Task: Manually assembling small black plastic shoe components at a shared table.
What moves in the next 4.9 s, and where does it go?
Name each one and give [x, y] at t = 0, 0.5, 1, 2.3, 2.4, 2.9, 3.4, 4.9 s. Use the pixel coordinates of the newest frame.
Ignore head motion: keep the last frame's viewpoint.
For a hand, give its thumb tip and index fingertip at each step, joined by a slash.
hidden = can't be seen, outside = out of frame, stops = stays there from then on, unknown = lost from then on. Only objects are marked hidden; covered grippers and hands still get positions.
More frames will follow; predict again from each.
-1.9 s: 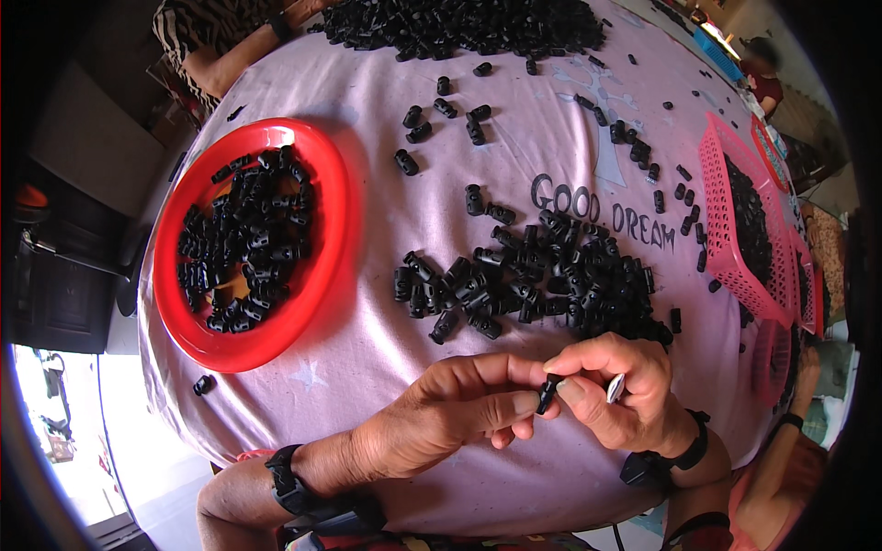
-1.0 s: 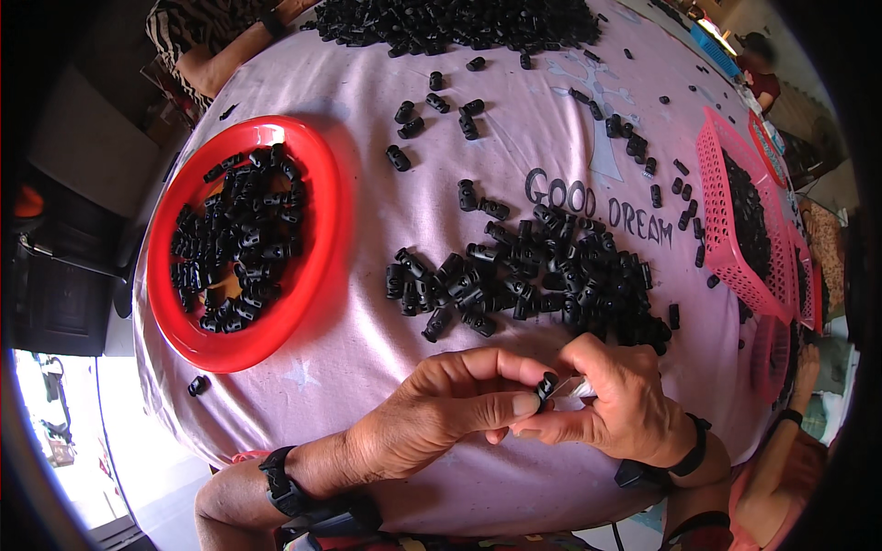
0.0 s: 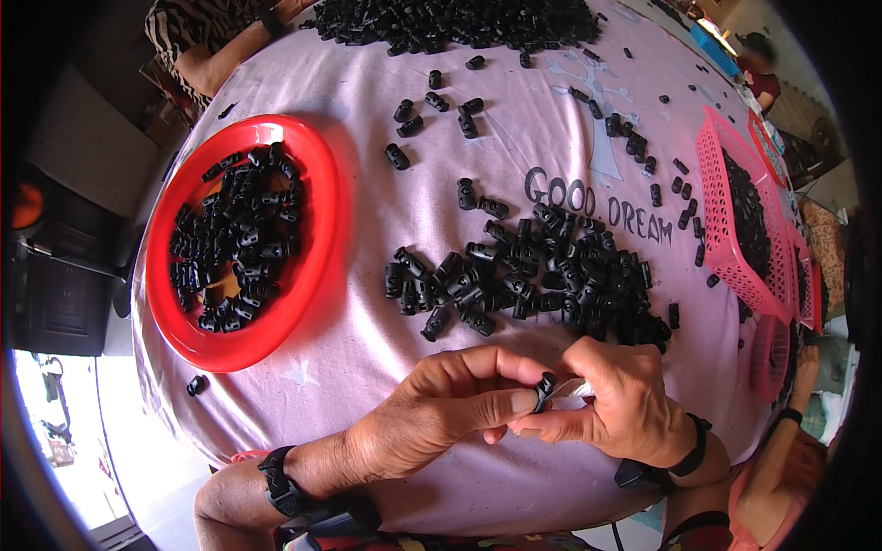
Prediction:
small metal knife: [573, 388] [573, 390] [574, 391] [603, 405] [604, 410] [600, 440] [572, 387] [569, 389]
left hand: [520, 402]/[540, 378] [522, 403]/[540, 380] [520, 405]/[538, 379] [516, 384]/[537, 359] [519, 388]/[543, 362] [521, 382]/[543, 365] [523, 383]/[550, 363] [523, 391]/[552, 370]
right hand: [522, 432]/[561, 369] [518, 432]/[578, 384] [519, 431]/[582, 384] [537, 416]/[561, 379] [535, 417]/[554, 370] [537, 418]/[553, 392] [520, 442]/[565, 374] [517, 431]/[579, 383]

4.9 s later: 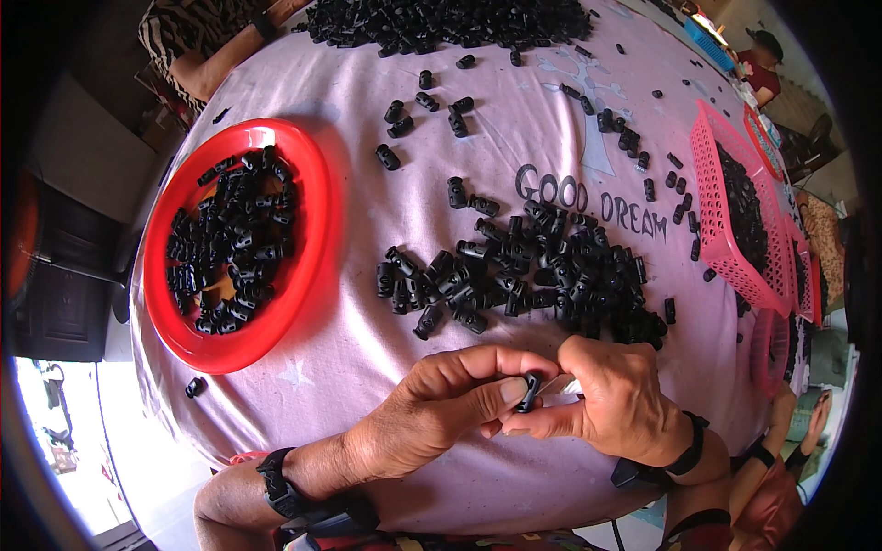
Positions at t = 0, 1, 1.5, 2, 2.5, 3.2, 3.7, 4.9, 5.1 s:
small metal knife: [564, 386] [562, 392] [562, 387] [570, 396] [596, 390] [600, 384] [600, 389] [565, 389] [565, 389]
right hand: [511, 429]/[574, 380] [510, 433]/[565, 382] [511, 430]/[570, 381] [518, 429]/[568, 381] [551, 395]/[536, 367] [552, 383]/[547, 368] [549, 390]/[541, 366] [515, 431]/[562, 378] [511, 432]/[561, 376]

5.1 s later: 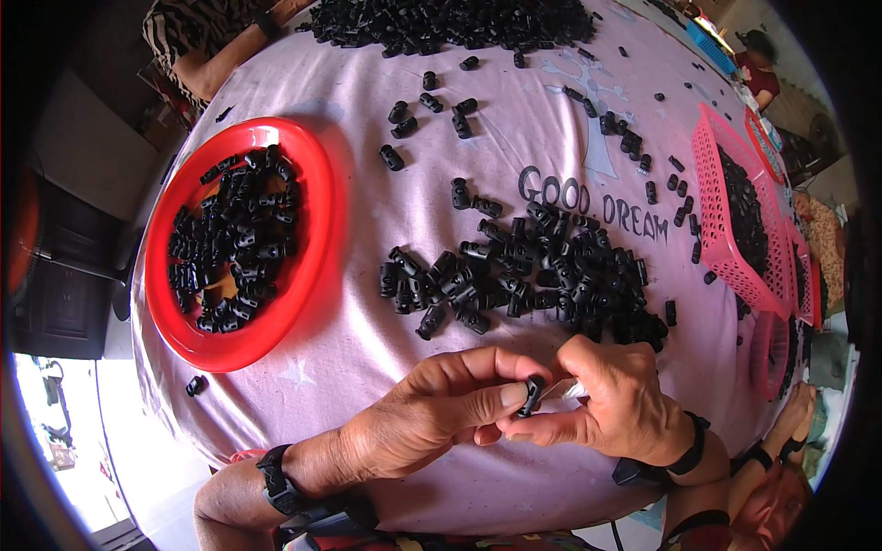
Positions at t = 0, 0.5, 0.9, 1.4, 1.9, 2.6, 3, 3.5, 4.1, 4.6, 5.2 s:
small metal knife: [566, 390] [566, 388] [566, 388] [567, 387] [566, 387] [598, 399] [599, 395] [590, 409] stops
left hand: [515, 392]/[542, 371] [517, 394]/[542, 374] [517, 395]/[540, 372] [517, 395]/[541, 372] [518, 399]/[541, 372] [515, 388]/[542, 374] [511, 380]/[541, 379] [525, 396]/[545, 388] [528, 406]/[545, 392] [523, 395]/[544, 390] [519, 392]/[543, 390]
right hand: [512, 432]/[563, 377] [514, 432]/[570, 378] [514, 430]/[575, 380] [516, 431]/[579, 382] [513, 428]/[576, 381] [552, 395]/[542, 362] [552, 397]/[543, 371] [547, 401]/[542, 377] stops

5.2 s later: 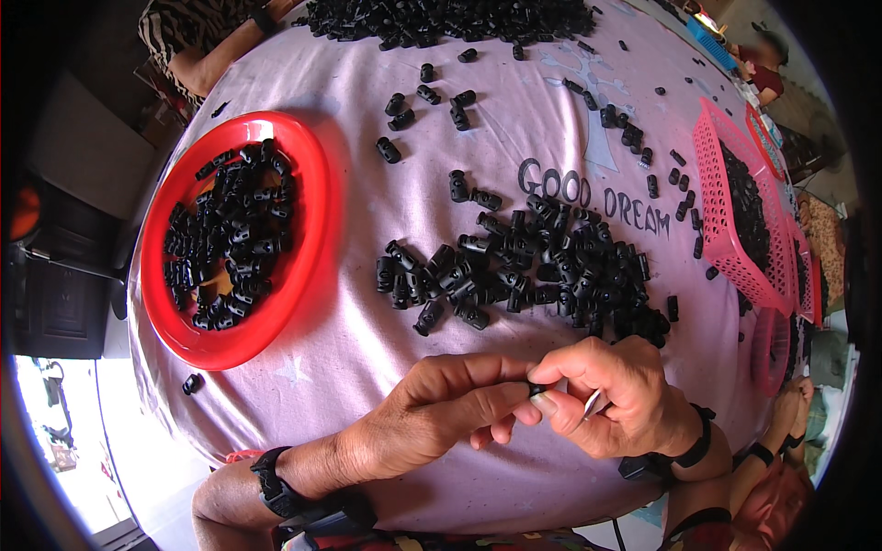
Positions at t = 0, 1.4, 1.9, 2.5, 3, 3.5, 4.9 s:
small metal knife: [594, 402] [589, 402] [587, 401] [591, 400] [595, 396] [606, 384] [576, 398]
left hand: [519, 390]/[543, 387] [514, 389]/[537, 375] [518, 393]/[542, 380] [513, 390]/[538, 377] [520, 396]/[543, 381] [513, 381]/[544, 364] [514, 385]/[542, 365]
right hand: [550, 395]/[549, 373] [547, 393]/[546, 372] [546, 392]/[543, 371] [550, 391]/[545, 368] [549, 390]/[545, 370] [555, 384]/[547, 360] [516, 435]/[564, 382]

